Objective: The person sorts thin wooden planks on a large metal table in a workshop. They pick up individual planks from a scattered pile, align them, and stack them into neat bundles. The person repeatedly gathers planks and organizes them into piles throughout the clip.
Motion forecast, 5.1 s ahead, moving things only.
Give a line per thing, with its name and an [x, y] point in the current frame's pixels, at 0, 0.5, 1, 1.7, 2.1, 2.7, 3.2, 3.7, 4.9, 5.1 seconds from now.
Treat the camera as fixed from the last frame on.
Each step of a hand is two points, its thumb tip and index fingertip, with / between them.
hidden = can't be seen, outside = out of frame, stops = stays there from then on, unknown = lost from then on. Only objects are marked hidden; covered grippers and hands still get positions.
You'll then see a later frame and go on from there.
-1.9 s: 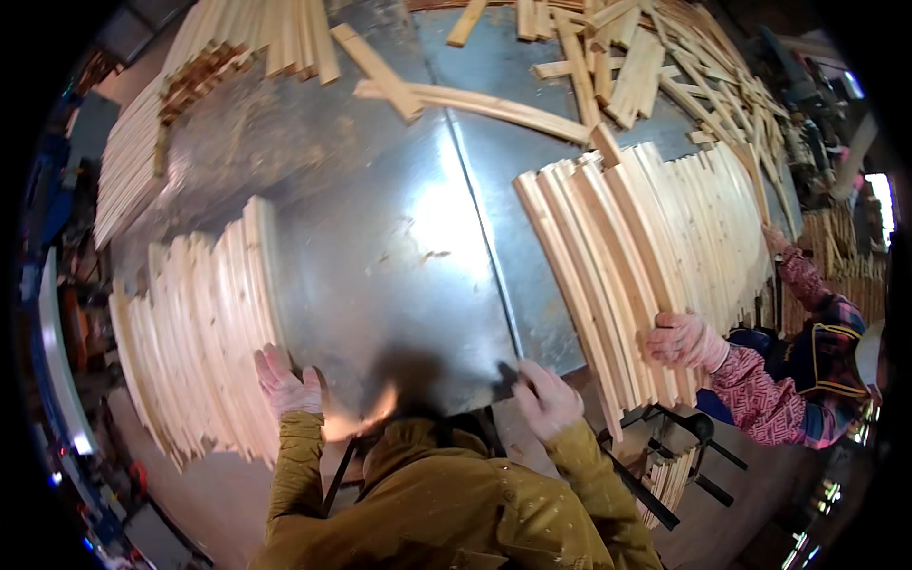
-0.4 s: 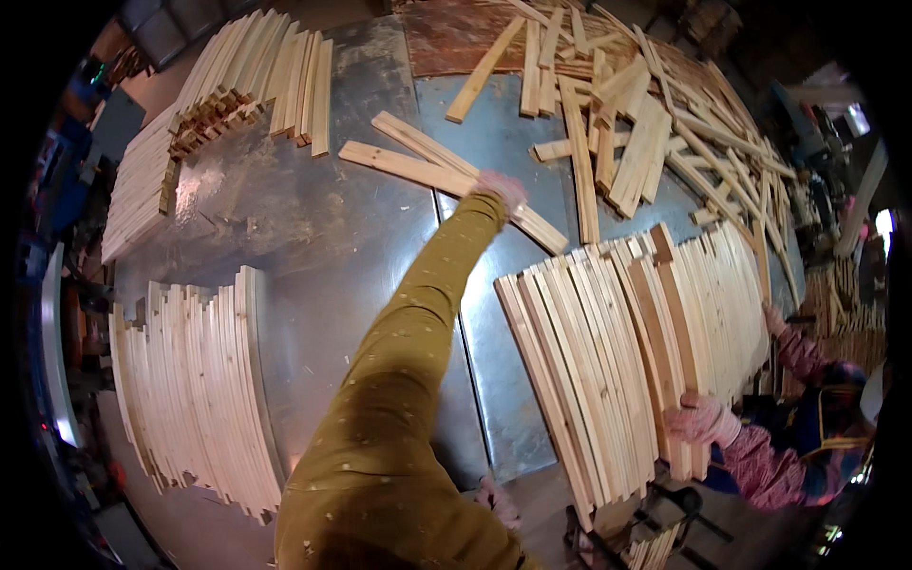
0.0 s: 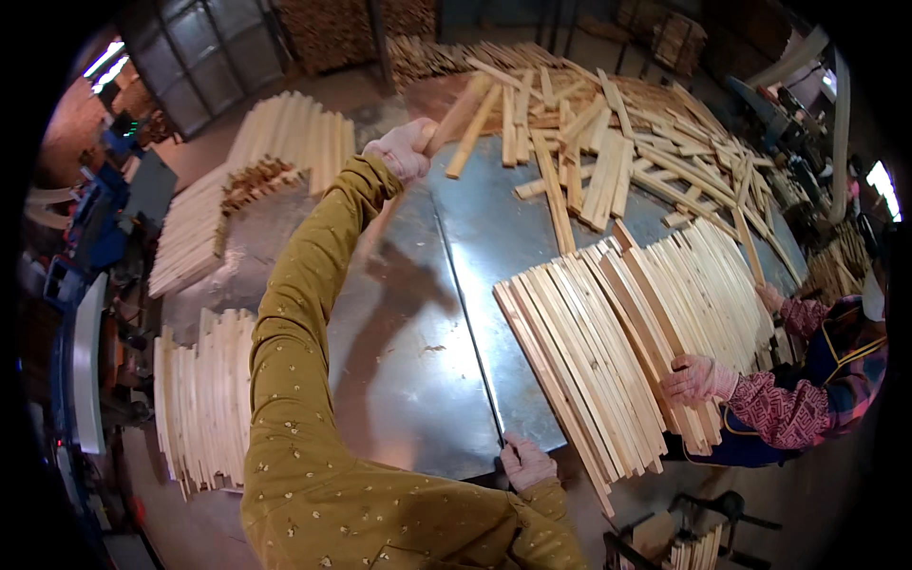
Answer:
pale wooden plank: [439, 131] [621, 408] [764, 529] [747, 554] [768, 531] [788, 499] [792, 455] [799, 365] [779, 342] [803, 303]
pale wooden plank: [413, 154] [595, 458] outside [766, 551] [750, 532] [762, 451] [755, 468] [792, 360] [714, 260] [720, 273]
left hand: [422, 164]/[437, 141] [594, 342]/[644, 275] unknown
right hand: [507, 448]/[512, 437] [547, 496]/[603, 456] outside/[719, 557] outside outside/[729, 558] [767, 532]/[768, 516] [759, 506]/[759, 501] [789, 410]/[780, 403] [777, 355]/[777, 359] [827, 304]/[827, 302]

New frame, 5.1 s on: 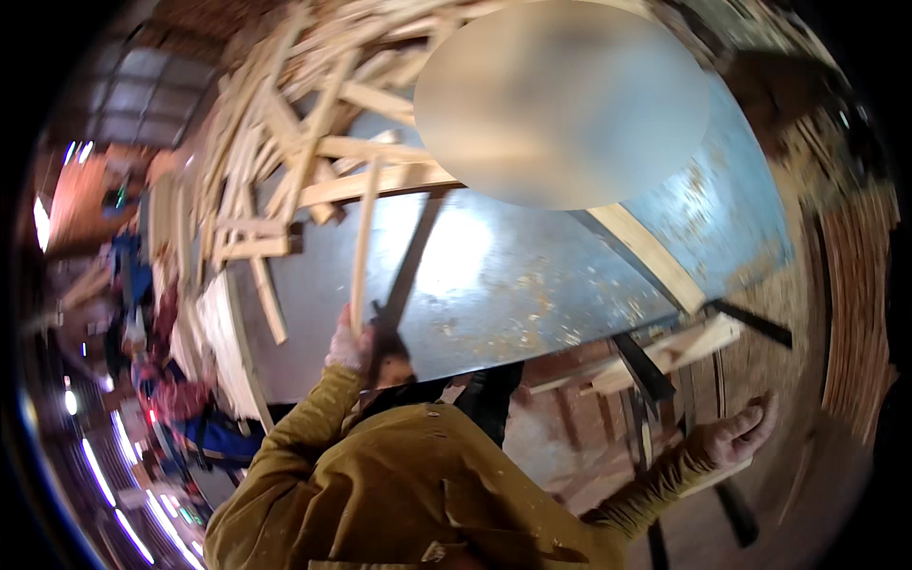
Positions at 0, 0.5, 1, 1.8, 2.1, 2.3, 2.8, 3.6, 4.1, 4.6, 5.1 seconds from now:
pale wooden plank: [362, 256] [282, 327] [264, 331] [238, 302] [259, 298] [246, 301] [265, 313] [256, 340] [276, 319] [246, 327] [229, 320]
pale wooden plank: [648, 256] [653, 126] [431, 167] [243, 250] [253, 289] [239, 296] [248, 311] [218, 347] [232, 337] [210, 336] [155, 326]
pale wooden plank: hidden hidden [285, 257] [285, 257] [285, 257] [285, 257] [285, 257] [258, 339] [262, 320] [215, 334] [155, 326]
curved wooden plank: hidden hidden hidden [265, 221] [260, 217] [262, 223] [263, 214] [273, 231] [286, 245] [284, 227] [269, 251]
left hand: [366, 326]/[348, 303] [295, 328]/[286, 323] [268, 327]/[270, 321] [259, 312]/[258, 304] [281, 305]/[281, 299] [270, 313]/[263, 310] [284, 334]/[276, 334] [259, 345]/[275, 331] [271, 323]/[286, 322] [267, 366]/[249, 362] [286, 302]/[289, 287]
right hand: [758, 412]/[777, 393] [711, 187]/[716, 131] unknown

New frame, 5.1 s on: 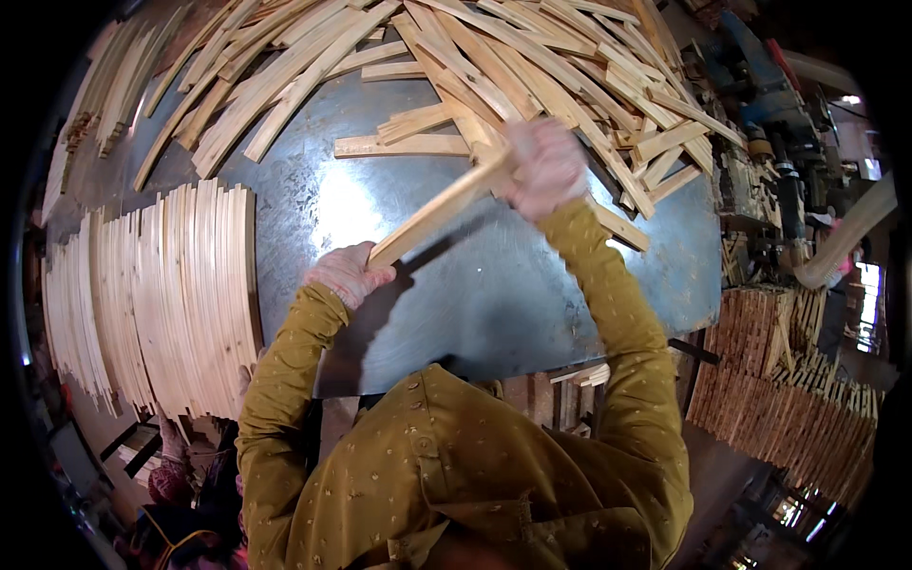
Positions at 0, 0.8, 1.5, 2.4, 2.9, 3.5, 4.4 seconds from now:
curved wooden plank: [442, 207] [353, 206] [337, 274] [255, 277] [254, 302] stops
curved wooden plank: [584, 207] [462, 248] [353, 265] [272, 268] [279, 293] stops
bundle of wooden planks: hidden hidden [469, 173] [339, 258] [317, 266] [353, 192] [313, 57]
pale wooden plank: hidden hidden hidden hidden [518, 60] [374, 143] [326, 51]
pale wooden plank: hidden hidden hidden hidden hidden [430, 66] [396, 27]
left hand: [396, 275]/[370, 251] [354, 257]/[364, 254] [335, 284]/[351, 276] [282, 336]/[251, 331] [341, 329]/[337, 323] [397, 265]/[364, 222] [314, 125]/[285, 94]
right hand: [492, 175]/[511, 128] [552, 185]/[536, 171] [478, 209]/[484, 162] [327, 262]/[331, 226] [472, 66]/[501, 26] [389, 195]/[409, 186] [392, 97]/[436, 67]

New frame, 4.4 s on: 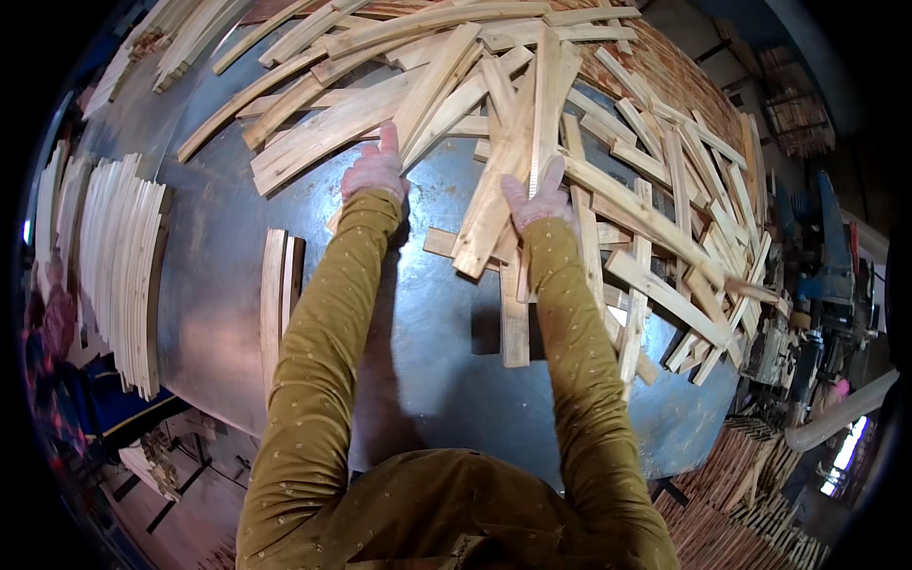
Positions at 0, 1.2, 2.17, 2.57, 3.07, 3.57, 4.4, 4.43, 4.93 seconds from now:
bundle of wooden planks: [432, 97] [377, 334] [371, 339] [359, 325] [363, 320] [337, 325] [323, 323] [328, 326] [329, 332]
pale wooden plank: [449, 97] [390, 329] [376, 338] [364, 324] hidden hidden hidden hidden hidden
pale wooden plank: [546, 114] [432, 340] [386, 345] [375, 332] [376, 327] hidden hidden hidden hidden
pale wooden plank: [499, 178] [499, 178] [515, 191] [480, 272] [387, 354] [387, 354] [336, 341] [340, 344] [339, 349]
pale wooden plank: hidden hidden hidden [537, 189] [540, 173] [393, 331] [350, 338] stops
pale wooden plank: hidden hidden hidden hidden hidden hidden [570, 283] [570, 283] [538, 300]
left hand: [407, 182]/[384, 128] [395, 361]/[364, 321] [398, 399]/[336, 366] [380, 389]/[323, 355] [384, 393]/[326, 356] [356, 384]/[300, 357] [353, 413]/[294, 377] stops
right hand: [507, 192]/[561, 171] [419, 368]/[422, 356] [445, 291]/[484, 258] [457, 380]/[476, 350] [507, 247]/[537, 211] [385, 433]/[409, 388] [356, 415]/[357, 385] [365, 408]/[363, 380] [525, 312]/[517, 271]

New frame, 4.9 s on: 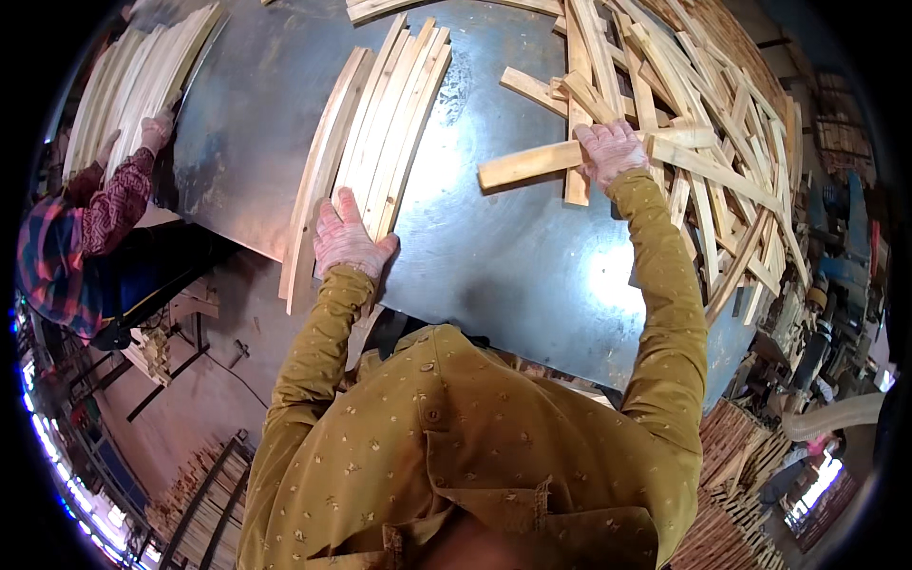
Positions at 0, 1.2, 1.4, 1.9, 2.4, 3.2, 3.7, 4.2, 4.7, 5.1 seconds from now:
curved wooden plank: [316, 171] [316, 171] [316, 171] [316, 171] [316, 171] [316, 171] [316, 171] [316, 171] [313, 136] [276, 128]
curved wooden plank: [332, 175] [332, 175] [332, 175] [332, 175] [332, 175] [332, 175] [332, 175] [332, 175] [327, 131] [288, 124]
bundle of wooden planks: [388, 142] [399, 167] [407, 171] [327, 116] [235, 130] [186, 138] [227, 140] [213, 119] [140, 111] [134, 111]
pale wooden plank: [596, 150] [634, 202] [634, 202] [634, 202] hidden hidden hidden hidden hidden hidden
curved wooden plank: hidden hidden hidden hidden [260, 126] [293, 121] [330, 141] [332, 132] [331, 123] [293, 114]
left hand: [387, 236]/[339, 188] [350, 215]/[403, 185] [360, 202]/[392, 189] [281, 196]/[301, 133] [218, 174]/[228, 158] [163, 209]/[174, 182] [206, 187]/[201, 172] [222, 186]/[191, 161] [144, 156]/[127, 145] [169, 151]/[169, 133]
right hand: [582, 162]/[579, 121] [432, 188]/[415, 181] [426, 204]/[449, 157] [324, 178]/[353, 120] [231, 167]/[267, 139] [244, 171]/[289, 129] [253, 177]/[288, 147] [257, 200]/[284, 158] [295, 206]/[336, 162] [264, 200]/[297, 147]

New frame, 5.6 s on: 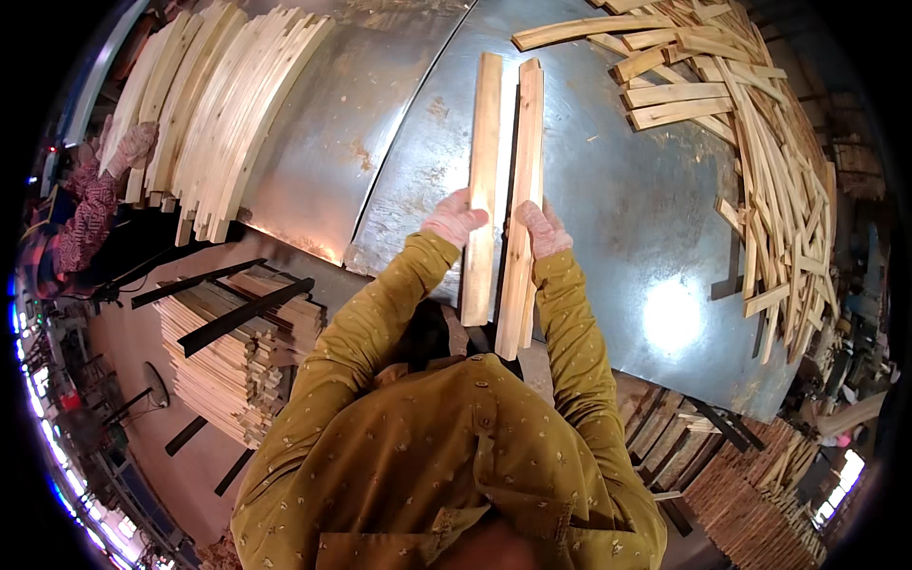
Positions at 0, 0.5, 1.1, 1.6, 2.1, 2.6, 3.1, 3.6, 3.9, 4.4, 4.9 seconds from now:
curved wooden plank: [483, 185] [482, 183] [379, 158] [300, 140] stops
curved wooden plank: [524, 192] [523, 192] [391, 162] [310, 145] stops
curved wooden plank: [534, 197] [499, 185] [392, 160] hidden hidden hidden hidden hidden hidden hidden hidden
pale wooden plank: hidden hidden hidden [676, 91] [659, 94] [592, 174] stops
pale wooden plank: hidden hidden hidden [678, 103] [680, 122] [624, 180] stops
pale wooden plank: hidden hidden hidden [683, 113] [687, 135] [644, 192] stops
long curved wooden plank: hidden hidden hidden hidden [751, 172] [751, 172] [698, 136] [704, 151] stops
pair of wooden planks: hidden hidden hidden outside outside outside outside [629, 38] [625, 58] [620, 63] [620, 63]
short wooden plank: hidden hidden hidden hidden hidden hidden hidden hidden [615, 32] [602, 106] [604, 125]
long curved wooden plank: hidden hidden hidden hidden hidden hidden hidden outside outside [655, 1] outside
left hand: [484, 215]/[474, 189] [492, 238]/[461, 208] [381, 187]/[348, 176] [486, 81]/[467, 48] [632, 136]/[612, 136] [573, 218]/[542, 225] outside [601, 81]/[588, 70] outside [628, 21]/outside outside
right hand: [522, 200]/[527, 191] [512, 216]/[524, 207] [546, 244]/[546, 228] [640, 174]/[657, 175] [664, 138]/[670, 146] [705, 215]/[722, 201] [717, 221]/[734, 202] [669, 82]/[698, 72] [594, 58]/[624, 38] [607, 171]/[625, 138] [627, 186]/[644, 160]

